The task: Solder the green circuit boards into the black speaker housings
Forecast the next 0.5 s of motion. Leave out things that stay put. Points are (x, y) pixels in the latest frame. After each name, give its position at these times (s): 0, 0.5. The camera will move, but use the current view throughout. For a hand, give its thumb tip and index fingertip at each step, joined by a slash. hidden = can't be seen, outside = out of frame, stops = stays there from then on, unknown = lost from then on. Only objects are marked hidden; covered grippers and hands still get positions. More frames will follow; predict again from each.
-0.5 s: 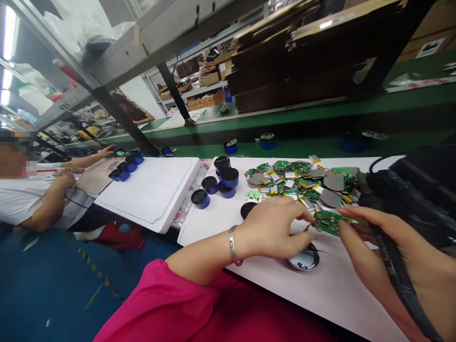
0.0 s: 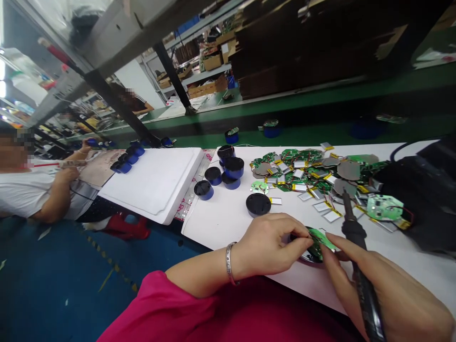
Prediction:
green circuit board: (321, 241) (330, 256)
left hand: (314, 241)/(312, 242) (333, 245)/(334, 247)

